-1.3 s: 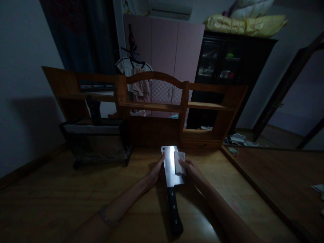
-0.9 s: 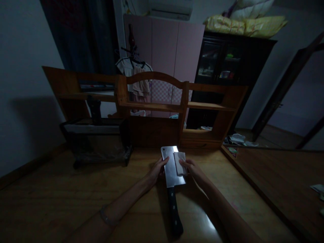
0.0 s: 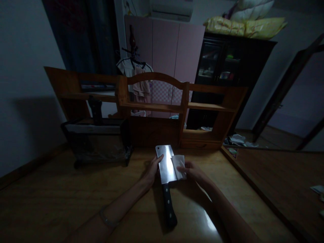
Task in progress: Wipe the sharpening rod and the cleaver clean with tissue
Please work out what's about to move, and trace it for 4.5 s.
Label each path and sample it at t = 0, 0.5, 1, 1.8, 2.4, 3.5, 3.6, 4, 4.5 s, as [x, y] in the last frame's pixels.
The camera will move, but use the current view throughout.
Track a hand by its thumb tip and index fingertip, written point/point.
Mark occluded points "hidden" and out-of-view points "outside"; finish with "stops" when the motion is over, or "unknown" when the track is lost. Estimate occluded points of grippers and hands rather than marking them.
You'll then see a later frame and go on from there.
steel cleaver with black handle: [167, 178] [167, 177] [167, 177] [169, 186] [167, 190] [167, 178] [166, 179] [166, 186] [166, 192]
folded white tissue: [179, 167] [178, 168] [179, 173] [181, 164] [188, 157] [180, 174] [180, 173] [181, 171] [187, 159]
left hand: [165, 156]/[167, 156] [165, 156]/[167, 157] [163, 156]/[166, 156] [170, 161]/[172, 160] [173, 163]/[177, 164] [165, 156]/[166, 155] [166, 157]/[168, 157] [170, 160]/[172, 162] [174, 165]/[178, 163]
right hand: [179, 167]/[178, 169] [178, 170]/[178, 171] [180, 176]/[177, 174] [180, 163]/[178, 166] [185, 157]/[185, 161] [181, 178]/[180, 177] unknown

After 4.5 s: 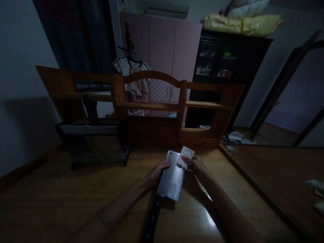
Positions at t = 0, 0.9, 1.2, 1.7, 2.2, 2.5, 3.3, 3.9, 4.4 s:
steel cleaver with black handle: [165, 191] [167, 179] [167, 177] [167, 181] [167, 189] [166, 192] [165, 188] [166, 180] [166, 179]
folded white tissue: [185, 157] [178, 170] [179, 173] [178, 173] [179, 167] [182, 162] [186, 156] [177, 168] hidden
left hand: [172, 163]/[176, 162] [165, 156]/[166, 155] [164, 155]/[165, 157] [167, 158]/[170, 160] [171, 162]/[174, 162] [173, 164]/[176, 162] [170, 160]/[174, 160] [165, 156]/[168, 156] [165, 156]/[167, 156]
right hand: [183, 158]/[183, 159] [177, 174]/[175, 173] [179, 177]/[177, 175] [178, 176]/[177, 176] [178, 168]/[177, 169] [180, 162]/[180, 164] [183, 159]/[183, 155] [177, 175]/[175, 168] unknown

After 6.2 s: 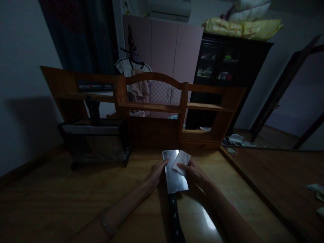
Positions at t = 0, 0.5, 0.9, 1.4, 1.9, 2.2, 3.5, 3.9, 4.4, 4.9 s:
steel cleaver with black handle: [175, 188] [172, 188] [174, 188] [171, 184] [168, 179] stops
folded white tissue: [181, 163] [178, 164] [182, 164] [186, 160] [187, 159] [186, 162] [166, 164] [164, 170] [167, 178] [171, 171]
left hand: [169, 159]/[172, 160] [162, 155]/[166, 159] [168, 159]/[171, 161] [167, 158]/[168, 159] [162, 158]/[163, 159] [162, 158]/[163, 158] [163, 157]/[163, 157] [161, 156]/[164, 161] [163, 157]/[164, 158] [163, 157]/[163, 157]
right hand: [180, 165]/[177, 163] [177, 168]/[175, 165] [180, 167]/[179, 163] [184, 160]/[184, 160] [189, 154]/[185, 151] [187, 156]/[185, 155] [168, 173]/[167, 158] [166, 181]/[158, 172] [170, 184]/[163, 183] [174, 175]/[166, 172]

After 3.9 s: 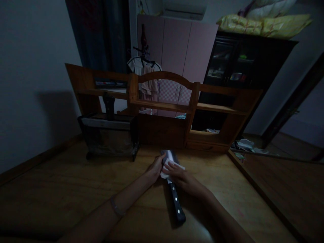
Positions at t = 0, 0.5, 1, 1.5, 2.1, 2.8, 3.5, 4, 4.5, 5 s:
folded white tissue: [171, 167] [174, 176] [177, 169] [172, 173] [174, 176] [171, 172] [171, 179] [174, 179] [180, 175] [183, 159]
left hand: [167, 154]/[171, 160] [170, 155]/[170, 156] [170, 155]/[170, 156] [169, 154]/[168, 157] [168, 153]/[170, 156] [168, 153]/[171, 155] [170, 155]/[170, 155] [170, 155]/[170, 156] [169, 155]/[170, 156] [170, 155]/[172, 153]
right hand: [173, 179]/[165, 169] [176, 182]/[170, 181] [180, 174]/[173, 171] [174, 180]/[167, 179] [180, 179]/[176, 181] [178, 175]/[169, 167] [175, 179]/[170, 180] [179, 179]/[174, 181] [186, 176]/[181, 180] [190, 162]/[185, 159]

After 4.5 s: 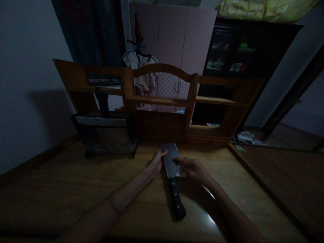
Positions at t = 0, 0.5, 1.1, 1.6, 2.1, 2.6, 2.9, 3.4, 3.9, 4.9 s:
folded white tissue: [180, 170] [183, 153] [173, 158] [174, 173] [174, 175] [174, 174] [177, 173] [180, 173] [182, 170] [183, 165]
right hand: [186, 170]/[181, 174] [189, 156]/[184, 153] [181, 164]/[173, 156] [181, 171]/[175, 175] [180, 176]/[176, 175] [179, 172]/[178, 173] [179, 170]/[179, 171] [181, 170]/[181, 171] [186, 169]/[184, 169] [188, 166]/[183, 165]

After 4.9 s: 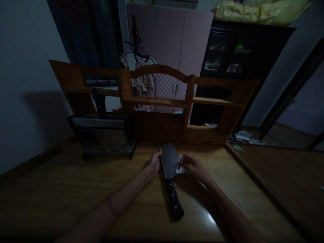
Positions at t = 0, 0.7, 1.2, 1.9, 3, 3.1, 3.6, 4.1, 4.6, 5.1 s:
steel cleaver with black handle: [171, 173] [172, 177] [174, 180] [174, 180] [175, 183] stops
folded white tissue: [181, 165] [176, 163] [177, 161] [175, 156] [176, 162] [177, 162] [176, 160] [176, 165] [175, 155] [171, 154]
left hand: [163, 149]/[167, 151] [169, 155]/[170, 154] [176, 160]/[177, 155] [176, 163]/[178, 155] [177, 169]/[179, 160] [177, 168]/[178, 160] [172, 152]/[177, 157] [169, 149]/[175, 157] [169, 149]/[176, 157] [176, 156]/[178, 156]
right hand: [186, 166]/[181, 165] [185, 164]/[177, 160] [183, 162]/[178, 157] [181, 160]/[176, 153] [184, 164]/[176, 158] [183, 165]/[176, 159] [183, 162]/[177, 156] [182, 165]/[175, 161] [180, 162]/[176, 152] [176, 161]/[171, 152]

